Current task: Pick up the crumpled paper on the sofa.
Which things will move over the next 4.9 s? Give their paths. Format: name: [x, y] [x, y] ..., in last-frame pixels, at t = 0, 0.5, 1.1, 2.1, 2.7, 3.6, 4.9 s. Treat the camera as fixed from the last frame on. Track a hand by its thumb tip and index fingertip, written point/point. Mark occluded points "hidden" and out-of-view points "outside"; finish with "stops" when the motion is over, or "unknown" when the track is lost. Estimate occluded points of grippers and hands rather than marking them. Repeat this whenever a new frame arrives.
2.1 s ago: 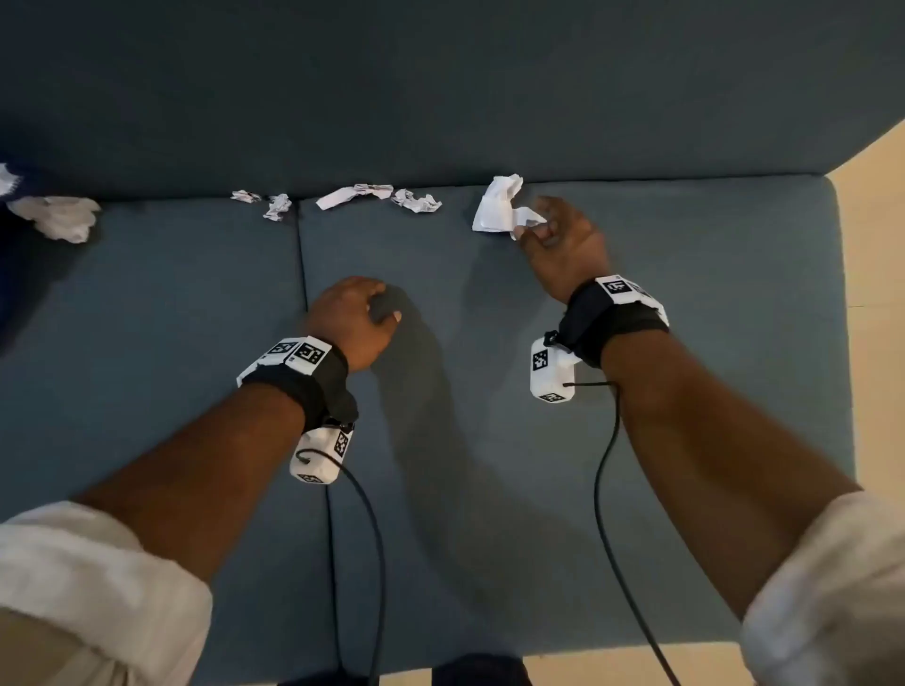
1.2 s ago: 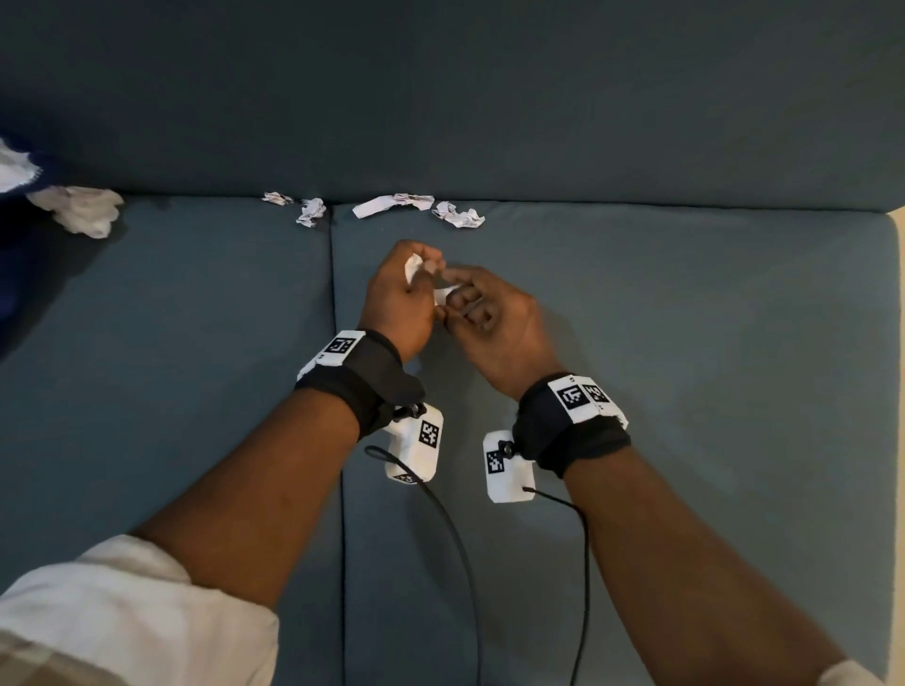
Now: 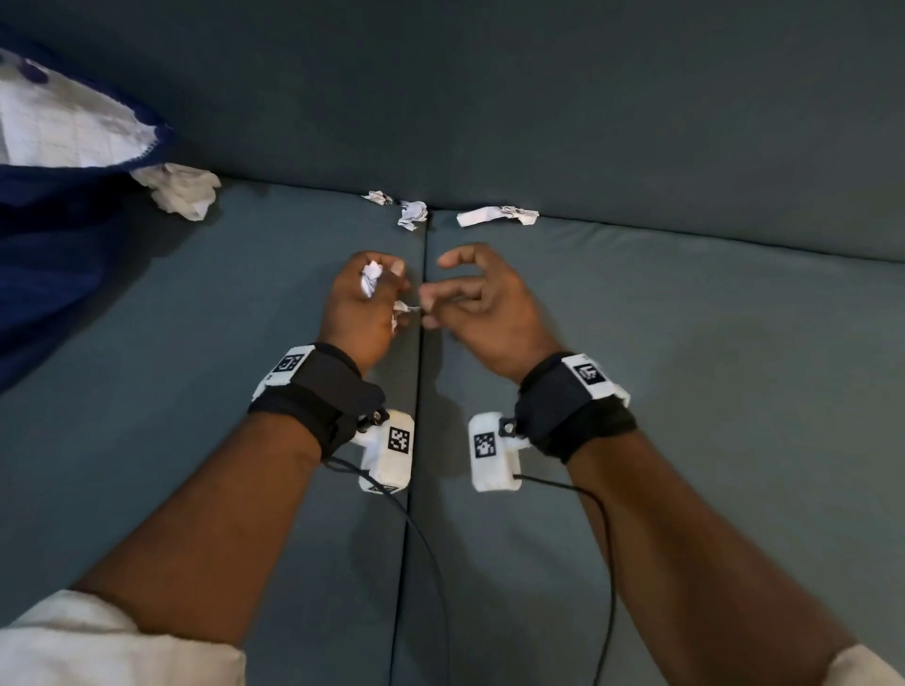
wad of crumpled white paper: [385, 294] [331, 295] [331, 249] [327, 243] [297, 265] [172, 330] [150, 363]
small crumpled paper ball: [412, 214] [412, 214] [412, 214] [337, 284] hidden hidden hidden
left hand: [397, 263]/[399, 271] [358, 270]/[358, 300] [352, 231]/[364, 275] [301, 219]/[335, 257] [313, 225]/[305, 264] [161, 269]/[157, 315] [190, 331]/[181, 371]
right hand: [432, 301]/[444, 273] [483, 206]/[510, 224] [363, 298]/[348, 282] [345, 274]/[345, 279] [300, 270]/[316, 256] [168, 204]/[187, 193] [201, 376]/[188, 375]

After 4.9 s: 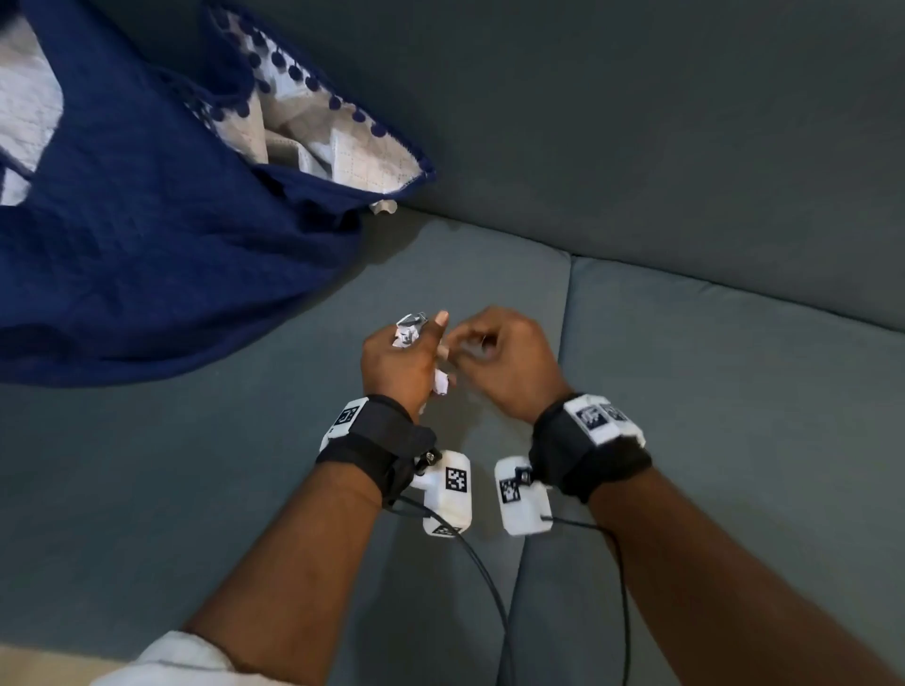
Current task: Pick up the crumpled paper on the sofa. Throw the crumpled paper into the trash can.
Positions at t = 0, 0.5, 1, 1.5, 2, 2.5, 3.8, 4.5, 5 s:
wad of crumpled white paper: [412, 335] [321, 354] [329, 347] [385, 363] [622, 418] outside outside outside outside
small crumpled white paper: [383, 206] [386, 205] [389, 203] [463, 282] [670, 444] hidden hidden hidden hidden
left hand: [441, 316]/[437, 344] [350, 328]/[342, 367] [356, 330]/[346, 362] [363, 307]/[401, 337] [654, 383]/[631, 412] outside outside outside outside
right hand: [450, 350]/[445, 347] [380, 222]/[393, 221] [387, 206]/[391, 219] [457, 296]/[467, 322] [624, 456]/[598, 454] outside outside outside outside

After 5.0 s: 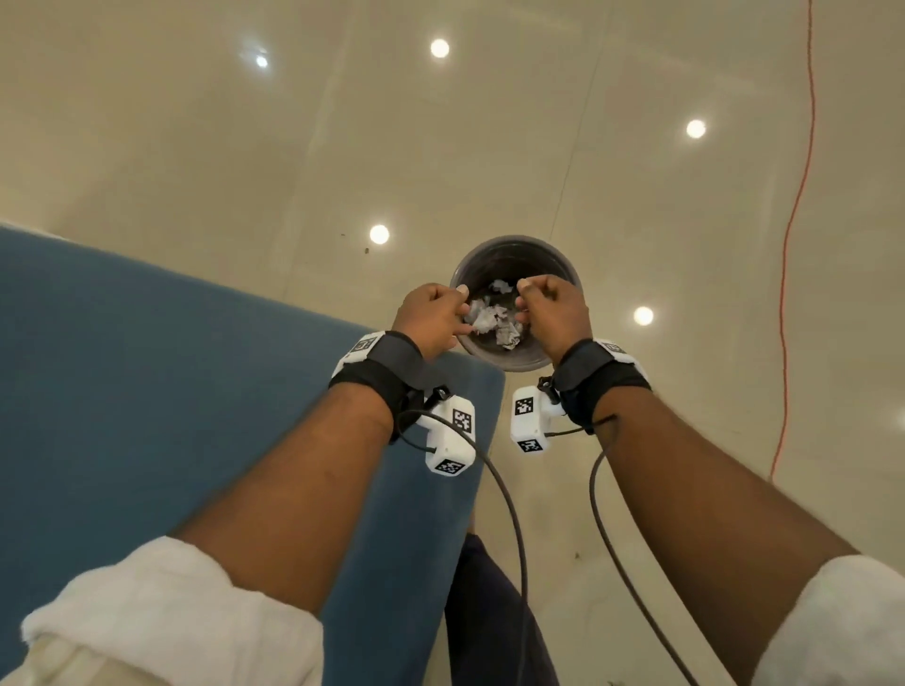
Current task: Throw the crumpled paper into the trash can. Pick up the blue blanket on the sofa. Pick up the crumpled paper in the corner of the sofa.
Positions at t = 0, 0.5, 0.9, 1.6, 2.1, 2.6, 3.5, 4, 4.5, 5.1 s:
blue quilted blanket: outside outside outside outside outside outside outside outside outside [37, 621]
left hand: [463, 291]/[464, 303] [14, 518]/[6, 543] outside outside outside outside outside outside outside outside
right hand: [520, 283]/[516, 295] [88, 483]/[98, 490] outside outside outside outside outside outside outside outside

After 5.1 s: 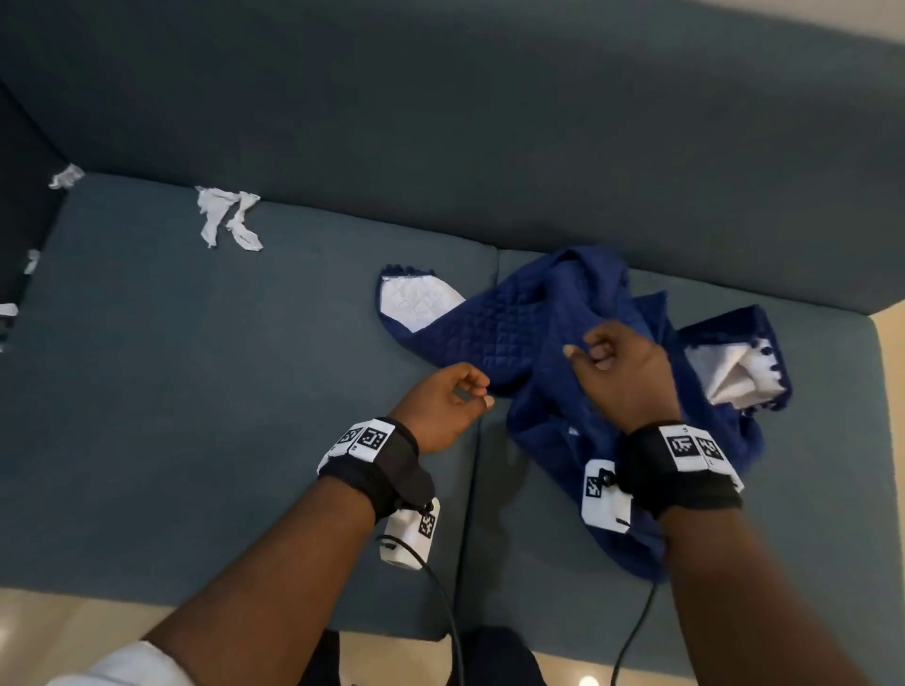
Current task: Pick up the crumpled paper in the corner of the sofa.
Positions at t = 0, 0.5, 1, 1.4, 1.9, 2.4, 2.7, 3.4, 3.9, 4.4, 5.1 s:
torn white tissue paper: [228, 216] [228, 216] [214, 203] [201, 204] [202, 213] [203, 244] [204, 237] [195, 227] [154, 273] [37, 353] outside
left hand: [489, 398]/[486, 390] [228, 288]/[226, 283] [169, 265]/[168, 265] [152, 240]/[148, 245] [203, 209]/[204, 205] [181, 233]/[190, 237] [177, 218]/[184, 232] [178, 196]/[209, 214] [140, 262]/[142, 252] outside/[35, 341] outside
right hand: [569, 351]/[588, 348] [282, 267]/[289, 257] [197, 211]/[232, 202] [211, 205]/[210, 206] [196, 232]/[194, 215] [203, 196]/[218, 204] [224, 197]/[232, 210] [201, 249]/[196, 256] [168, 279]/[162, 268] [26, 329]/[11, 312] outside

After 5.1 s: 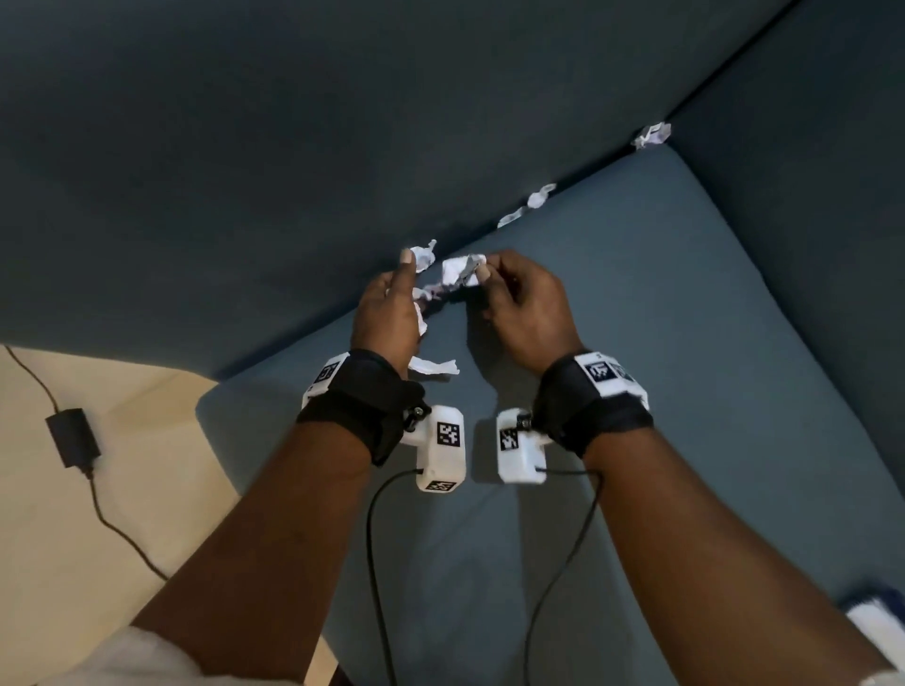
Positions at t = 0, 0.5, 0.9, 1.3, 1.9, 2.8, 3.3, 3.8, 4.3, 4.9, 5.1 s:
torn white tissue paper: [421, 318] [440, 367] [391, 318] [438, 315] [462, 280] [532, 271] [527, 282] [530, 278] [568, 304] [773, 527] outside
crumpled printed paper ball: [652, 136] [652, 136] [652, 136] [652, 136] [652, 136] [652, 136] [667, 127] [613, 259] hidden hidden hidden
left hand: [413, 245]/[424, 281] [421, 261]/[440, 295] [359, 265]/[386, 297] [440, 237]/[446, 276] [461, 239]/[471, 252] [543, 213]/[542, 259] [537, 227]/[532, 258] [537, 233]/[540, 238] [640, 308]/[597, 306] [845, 477]/[844, 510] outside
right hand: [485, 268]/[480, 283] [434, 315]/[419, 320] [442, 247]/[455, 263] [460, 290]/[444, 276] [543, 187]/[557, 211] [629, 171]/[634, 154] [663, 138]/[649, 137] [627, 273]/[614, 263] [595, 333]/[596, 341] [798, 597]/[794, 603] outside

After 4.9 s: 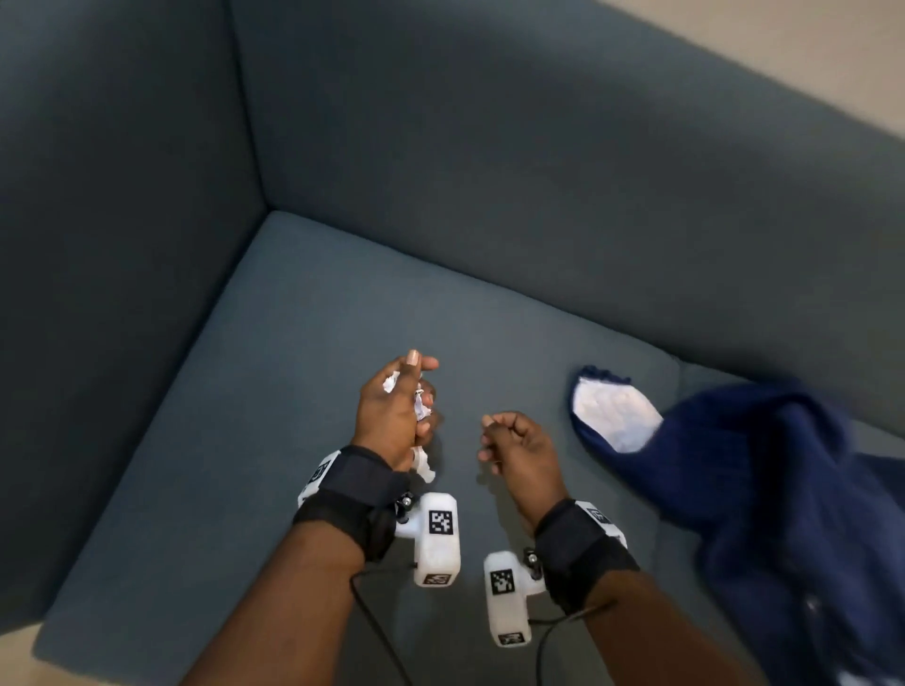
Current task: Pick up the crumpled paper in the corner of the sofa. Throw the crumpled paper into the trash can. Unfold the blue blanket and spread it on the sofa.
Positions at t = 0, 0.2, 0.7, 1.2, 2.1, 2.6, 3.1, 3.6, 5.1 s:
blue quilted blanket: [785, 516] [785, 516] [785, 516] [785, 516] [785, 516] [785, 516] [785, 516] [785, 516] [790, 540]
torn white tissue paper: [420, 403] [535, 434] outside outside outside outside outside outside hidden
left hand: [413, 353]/[431, 368] [550, 370]/[561, 417] outside outside outside outside outside outside outside/[849, 685]
right hand: [486, 424]/[485, 429] [588, 441]/[586, 446] outside/[888, 648] outside outside outside outside outside [844, 658]/[841, 627]

